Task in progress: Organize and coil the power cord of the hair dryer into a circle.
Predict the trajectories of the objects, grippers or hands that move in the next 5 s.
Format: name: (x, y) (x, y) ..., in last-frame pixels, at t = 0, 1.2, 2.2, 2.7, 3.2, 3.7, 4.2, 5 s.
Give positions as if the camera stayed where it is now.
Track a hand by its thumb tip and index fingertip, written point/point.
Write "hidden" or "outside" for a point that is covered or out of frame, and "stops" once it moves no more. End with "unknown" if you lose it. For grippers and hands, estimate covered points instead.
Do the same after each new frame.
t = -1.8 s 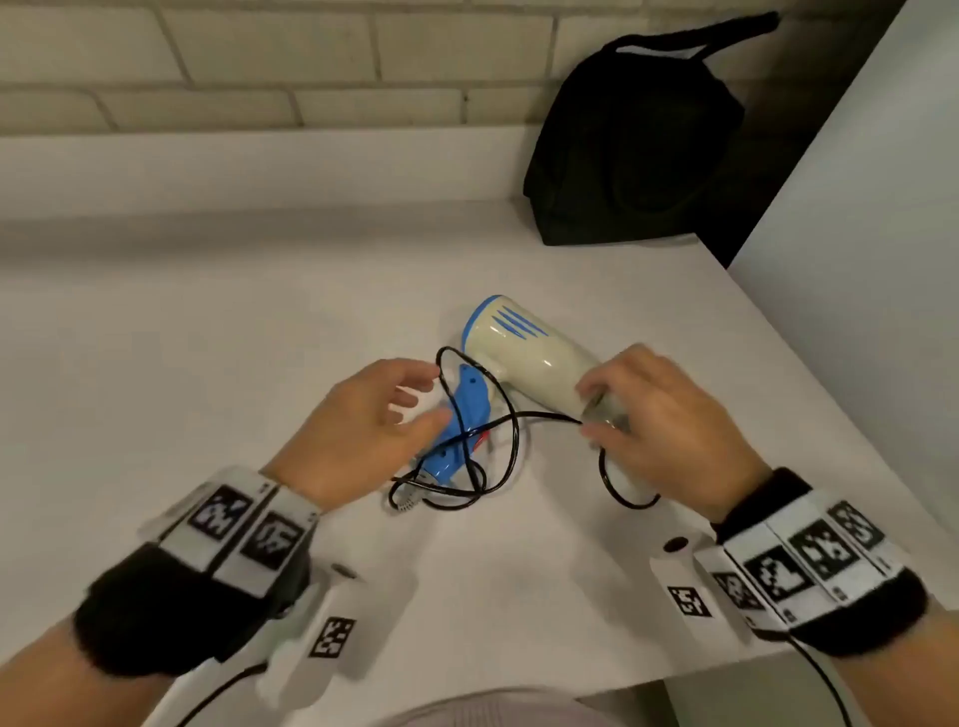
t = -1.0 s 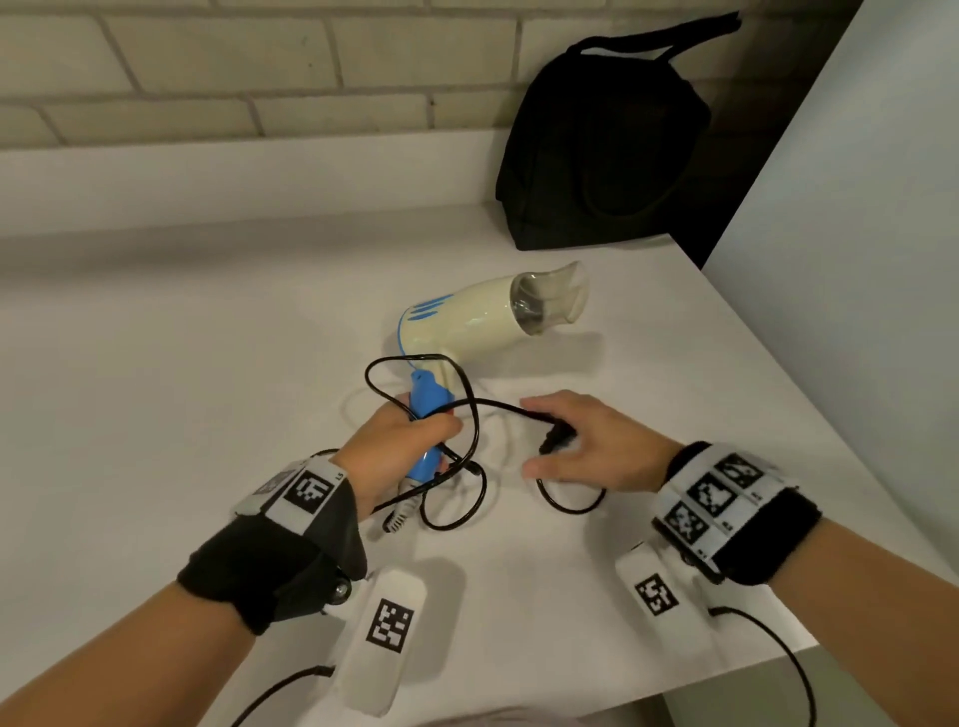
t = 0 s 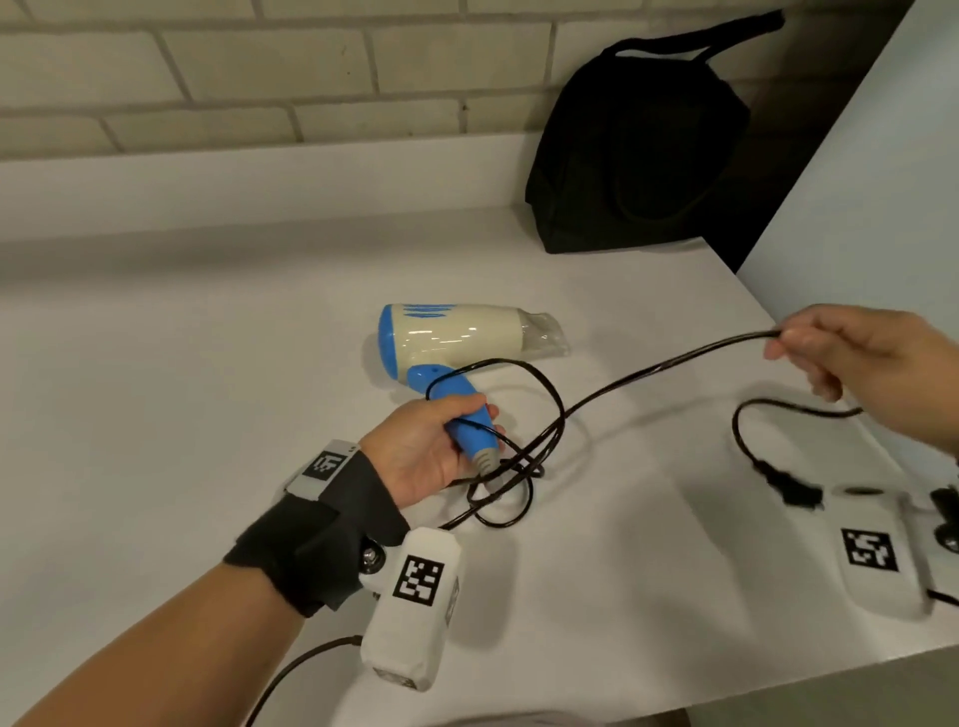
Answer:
cream and blue hair dryer: (447, 339) (420, 352) (401, 333) (244, 329) (328, 337) stops
black power cord with plug: (557, 420) (522, 216) (541, 386) (652, 375) (643, 384) (551, 418) (369, 218) hidden
left hand: (486, 397)/(491, 399) (351, 165)/(351, 183) (403, 396)/(345, 356) (278, 400)/(210, 362) (354, 418)/(299, 373) (545, 327)/(543, 410) (34, 268)/(25, 304) unknown
right hand: (781, 315)/(759, 356) outside/(951, 183) (590, 367)/(590, 376) (788, 258)/(803, 287) (676, 259)/(726, 288) (531, 353)/(586, 358) (686, 263)/(714, 268) unknown

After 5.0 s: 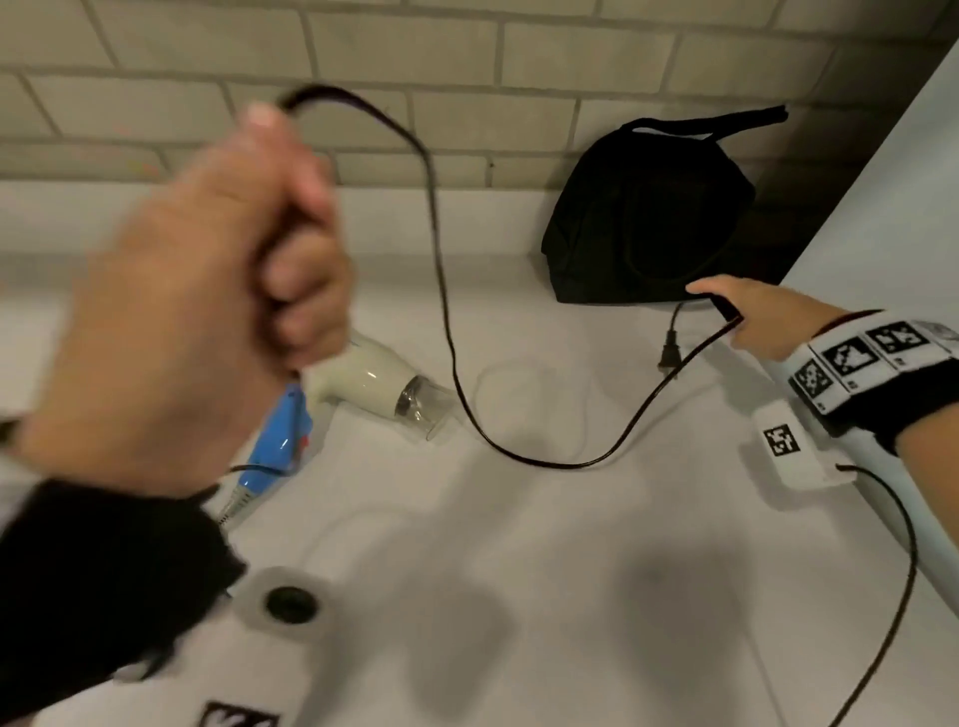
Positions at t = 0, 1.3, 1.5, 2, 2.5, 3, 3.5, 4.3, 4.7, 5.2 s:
black power cord with plug: hidden (582, 423) (561, 451) (571, 405) (574, 420) (578, 401) (576, 395) (565, 403) (538, 405) (541, 422)

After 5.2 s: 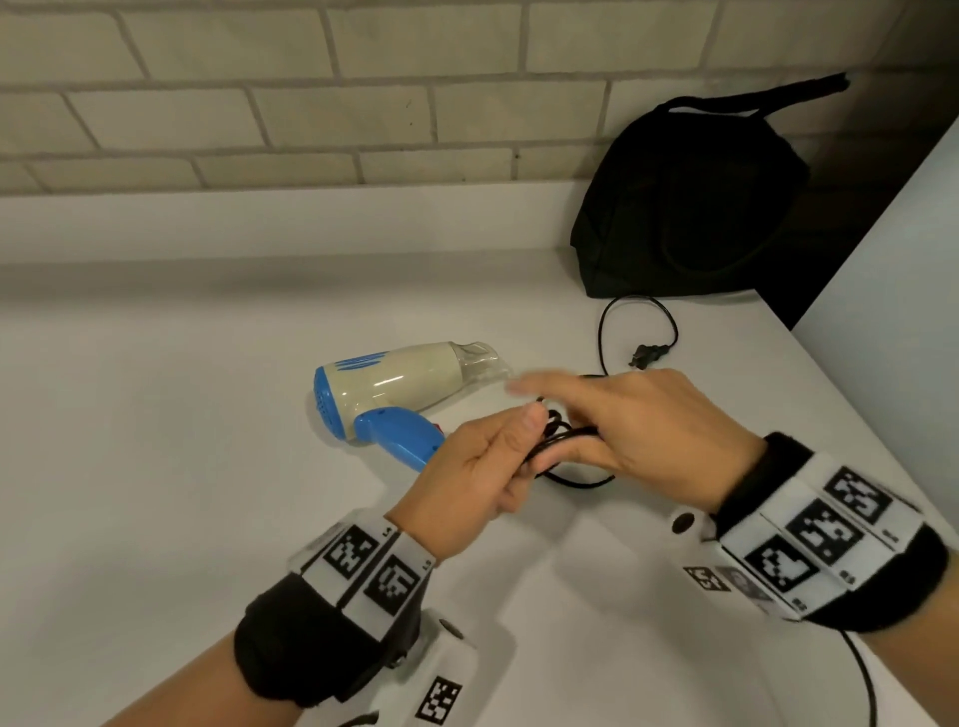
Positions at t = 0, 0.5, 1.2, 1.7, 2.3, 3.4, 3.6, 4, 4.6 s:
black power cord with plug: (566, 435) (540, 438) (509, 418) (457, 362) (543, 363) (524, 445) (515, 453) (439, 352) (498, 356)
left hand: (541, 407)/(525, 475) (518, 336)/(511, 407) (480, 331)/(460, 397) (378, 279)/(381, 345) (574, 362)/(553, 411) (504, 361)/(458, 419) (494, 343)/(452, 408) (369, 271)/(358, 345) (512, 353)/(507, 421)
right hand: (526, 465)/(506, 389) (519, 346)/(528, 403) (499, 358)/(493, 402) (529, 419)/(513, 417) (500, 506)/(518, 505) (492, 372)/(503, 410) (491, 355)/(501, 402) (533, 481)/(539, 496) (481, 485)/(466, 490)

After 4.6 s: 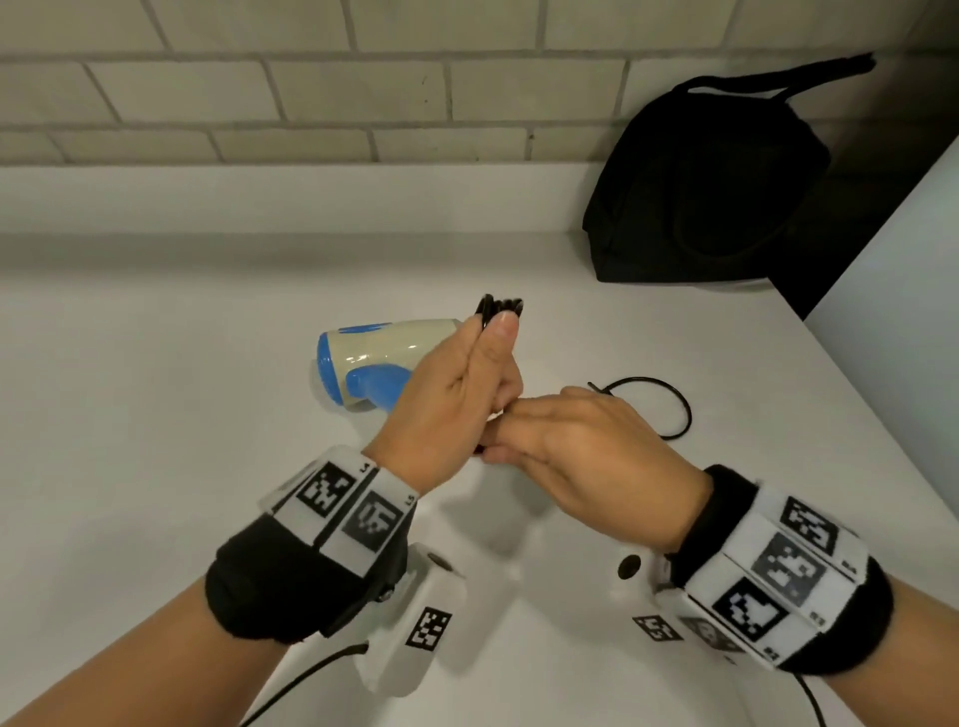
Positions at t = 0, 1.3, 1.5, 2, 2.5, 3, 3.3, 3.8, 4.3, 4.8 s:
black power cord with plug: (505, 322) (473, 334) (436, 309) (515, 347) (511, 397) (501, 424) (503, 431) (500, 435) (426, 341) (491, 382)
left hand: (519, 317)/(512, 387) (427, 263)/(396, 338) (366, 228)/(361, 312) (572, 347)/(532, 398) (574, 413)/(555, 415) (517, 363)/(500, 419) (504, 341)/(468, 412) (529, 395)/(522, 426) (384, 265)/(350, 337) (454, 304)/(408, 373)
right hand: (485, 448)/(469, 455) (529, 385)/(537, 391) (553, 368)/(545, 354) (484, 453)/(520, 476) (511, 428)/(483, 360) (485, 381)/(469, 380) (485, 369)/(470, 337) (489, 394)/(490, 381) (545, 378)/(517, 379) (512, 324)/(508, 343)

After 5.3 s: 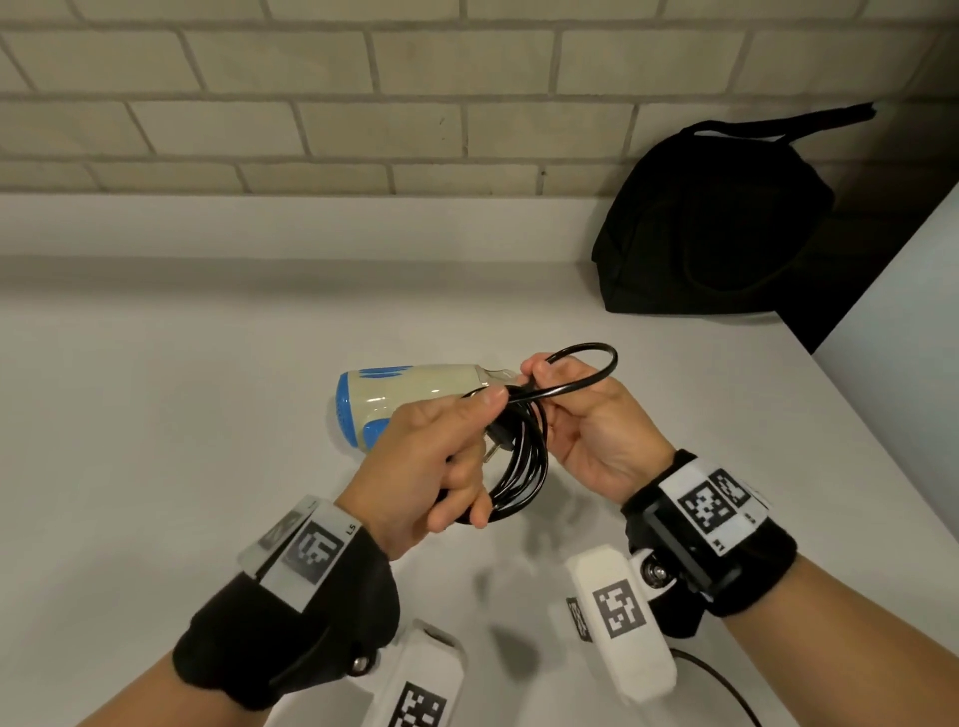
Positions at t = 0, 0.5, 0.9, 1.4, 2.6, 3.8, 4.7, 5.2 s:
black power cord with plug: (514, 450) (506, 437) (522, 457) (506, 425) (510, 433) (521, 441) (500, 435) (498, 432)
left hand: (512, 382)/(496, 478) (500, 372)/(509, 429) (512, 391)/(528, 425) (499, 361)/(519, 383) (500, 384)/(525, 383) (506, 383)/(544, 406) (510, 403)/(501, 429) (512, 395)/(502, 383)
right hand: (534, 360)/(521, 367) (491, 403)/(480, 410) (501, 480)/(472, 488) (545, 486)/(543, 423) (533, 535)/(491, 518) (509, 366)/(501, 376) (538, 381)/(522, 379) (522, 481)/(509, 442)

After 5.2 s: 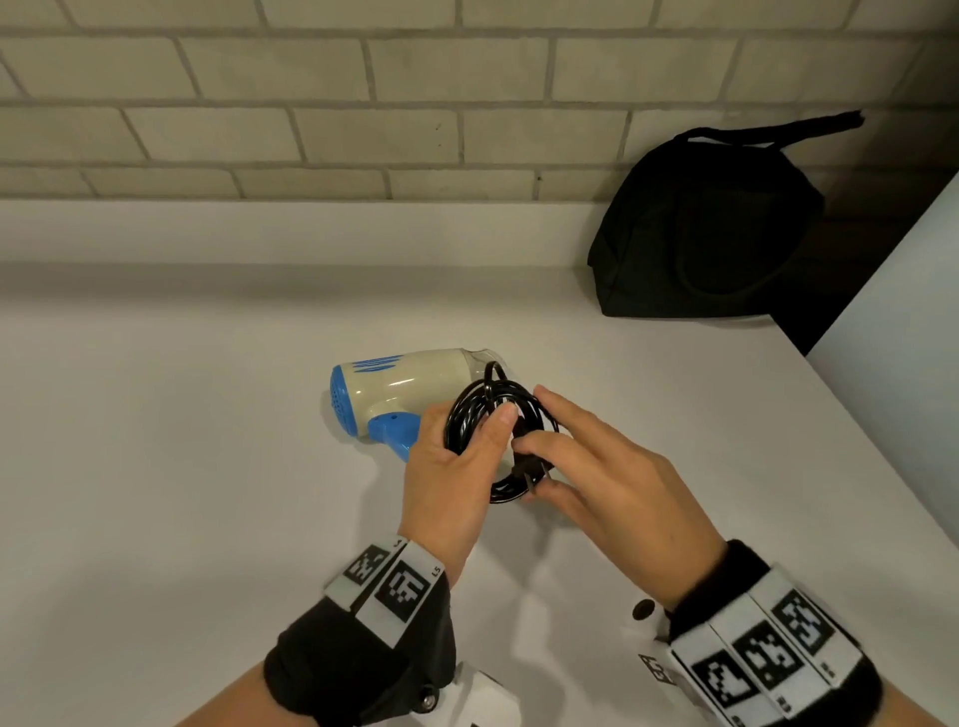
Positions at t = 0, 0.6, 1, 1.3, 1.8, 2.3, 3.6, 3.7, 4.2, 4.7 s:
black power cord with plug: (501, 438) (486, 424) (494, 436) (519, 466) (543, 497) (530, 499) (515, 461) (515, 467) (501, 480) (495, 477)
left hand: (514, 401)/(504, 388) (493, 398)/(495, 384) (494, 399)/(467, 364) (520, 425)/(530, 402) (561, 484)/(557, 456) (529, 463)/(523, 458) (507, 439)/(485, 416) (509, 444)/(493, 420) (509, 450)/(489, 427) (508, 432)/(518, 417)
right hand: (526, 486)/(512, 447) (490, 506)/(476, 477) (514, 529)/(497, 495) (646, 415)/(610, 394) (570, 354)/(556, 376) (499, 461)/(482, 475) (520, 476)/(508, 447) (521, 476)/(498, 460) (511, 505)/(482, 497) (493, 497)/(480, 446)

